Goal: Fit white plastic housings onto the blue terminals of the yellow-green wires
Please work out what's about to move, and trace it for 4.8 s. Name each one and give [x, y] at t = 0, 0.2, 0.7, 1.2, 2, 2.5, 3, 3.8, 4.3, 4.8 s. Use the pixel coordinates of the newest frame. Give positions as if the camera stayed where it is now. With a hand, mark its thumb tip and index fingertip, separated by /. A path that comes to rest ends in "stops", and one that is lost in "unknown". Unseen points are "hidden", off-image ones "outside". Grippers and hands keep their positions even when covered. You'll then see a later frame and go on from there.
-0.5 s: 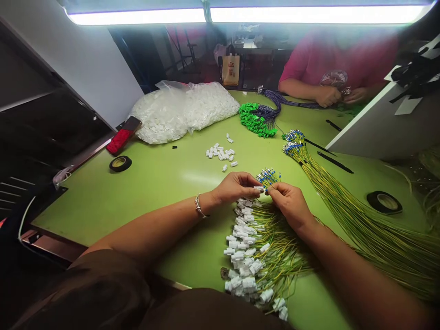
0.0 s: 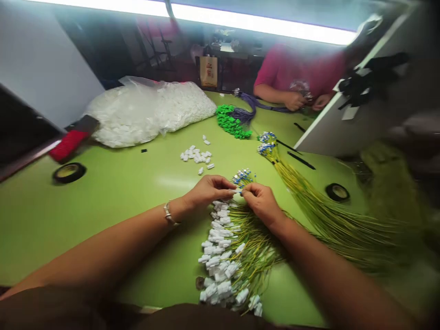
white plastic housing: [238, 191] [236, 194] [236, 192] [228, 218] hidden hidden hidden hidden hidden hidden
white plastic housing: [201, 171] [201, 171] [201, 171] [201, 171] [231, 183] [230, 189] [232, 193] [232, 192] [234, 195] [234, 196]
left hand: [236, 195]/[234, 190] [240, 195]/[236, 191] [239, 195]/[235, 191] [226, 211]/[230, 206] [233, 184]/[232, 182] [230, 190]/[232, 187] [232, 196]/[238, 191] [229, 190]/[230, 188] [235, 195]/[232, 193] [234, 194]/[230, 193]
right hand: [241, 193]/[242, 198] [241, 194]/[241, 199] [243, 195]/[242, 200] [243, 188]/[242, 189] [243, 192]/[242, 195] [241, 195]/[240, 198] [240, 196]/[239, 199] [241, 198]/[240, 202] [239, 199]/[238, 203] [240, 201]/[239, 207]

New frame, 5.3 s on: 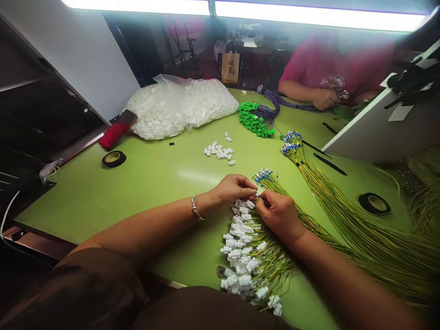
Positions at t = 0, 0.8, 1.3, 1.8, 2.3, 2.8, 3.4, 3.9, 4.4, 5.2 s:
white plastic housing: [232, 162] [232, 162] [232, 162] [232, 162] [232, 162] [232, 162] [232, 162] [236, 163] [260, 185] [263, 188]
left hand: [262, 193]/[255, 191] [262, 194]/[255, 190] [261, 193]/[255, 190] [259, 195]/[254, 193] [256, 189]/[250, 195] [255, 188]/[256, 190] [255, 190]/[251, 190] [240, 166]/[241, 166] [264, 185]/[262, 182] [265, 189]/[261, 183]
right hand: [262, 199]/[261, 205] [262, 197]/[261, 202] [262, 197]/[260, 202] [263, 198]/[262, 204] [267, 189]/[266, 190] [267, 190]/[266, 192] [263, 196]/[259, 197] [268, 190]/[265, 194] [271, 193]/[269, 200] [271, 195]/[271, 202]

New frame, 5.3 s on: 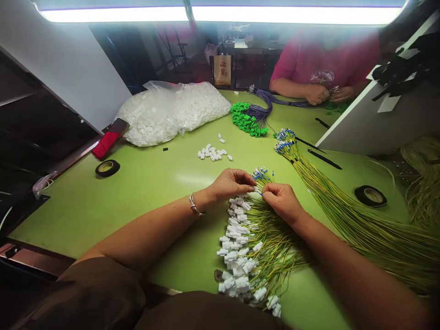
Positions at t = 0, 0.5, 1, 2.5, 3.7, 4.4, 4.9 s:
white plastic housing: [230, 158] [230, 158] [230, 158] [228, 157] [254, 181] [255, 181] [254, 186]
left hand: [259, 191]/[255, 186] [260, 192]/[256, 188] [258, 194]/[257, 191] [226, 157]/[234, 156] [252, 180]/[251, 179] [256, 182]/[253, 179] [258, 184]/[253, 182]
right hand: [265, 195]/[267, 201] [264, 195]/[263, 200] [263, 196]/[262, 201] [257, 189]/[257, 183] [265, 189]/[263, 193] [262, 190]/[261, 193] [259, 194]/[260, 195]

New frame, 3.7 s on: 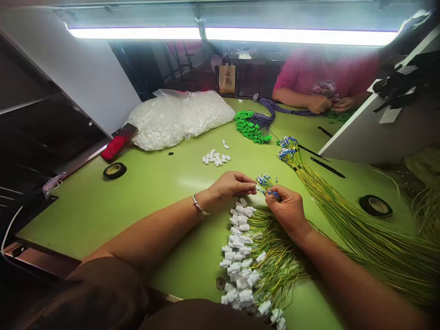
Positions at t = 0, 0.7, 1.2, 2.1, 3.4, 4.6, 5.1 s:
white plastic housing: [258, 187] [259, 188] [258, 192] [248, 196] hidden hidden hidden
left hand: [256, 187]/[255, 185] [260, 189]/[256, 185] [263, 191]/[257, 188] [231, 158]/[232, 157] [238, 168]/[240, 170] [255, 189]/[253, 189] [260, 192]/[254, 192]

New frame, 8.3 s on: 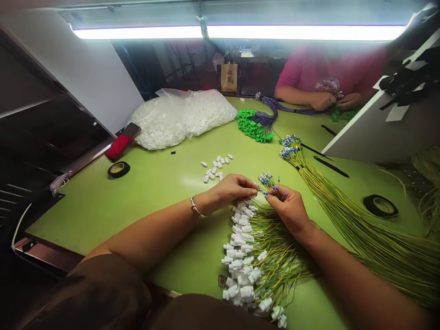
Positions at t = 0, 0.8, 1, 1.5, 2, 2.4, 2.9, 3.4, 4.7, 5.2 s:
white plastic housing: [257, 190] [255, 191] [256, 192] [257, 192] [257, 192] [257, 193] [260, 195] [257, 218] [258, 210] [258, 210]
left hand: [259, 191]/[257, 189] [256, 189]/[253, 187] [257, 190]/[253, 188] [259, 191]/[254, 189] [260, 191]/[254, 189] [261, 190]/[255, 190] [266, 191]/[259, 191] [254, 209]/[258, 209] [256, 191]/[253, 187] [260, 193]/[256, 188]

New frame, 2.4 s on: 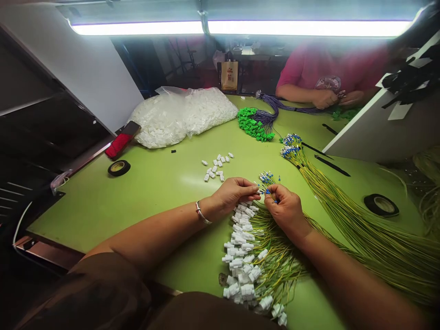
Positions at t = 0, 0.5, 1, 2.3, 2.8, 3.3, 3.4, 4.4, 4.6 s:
white plastic housing: [258, 192] [261, 194] [258, 216] [259, 209] [259, 209] [259, 209] [259, 209] hidden hidden
left hand: [262, 188]/[256, 189] [267, 190]/[260, 190] [255, 207]/[258, 208] [256, 190]/[254, 185] [261, 191]/[256, 187] [262, 194]/[257, 190] [261, 194]/[256, 189] [261, 193]/[257, 190] [261, 195]/[257, 193]
right hand: [266, 197]/[265, 196] [265, 197]/[266, 198] [271, 189]/[270, 192] [267, 197]/[270, 205] [266, 198]/[268, 204] [266, 200]/[268, 206] [265, 198]/[266, 205] [265, 193]/[267, 199] [263, 194]/[266, 199]

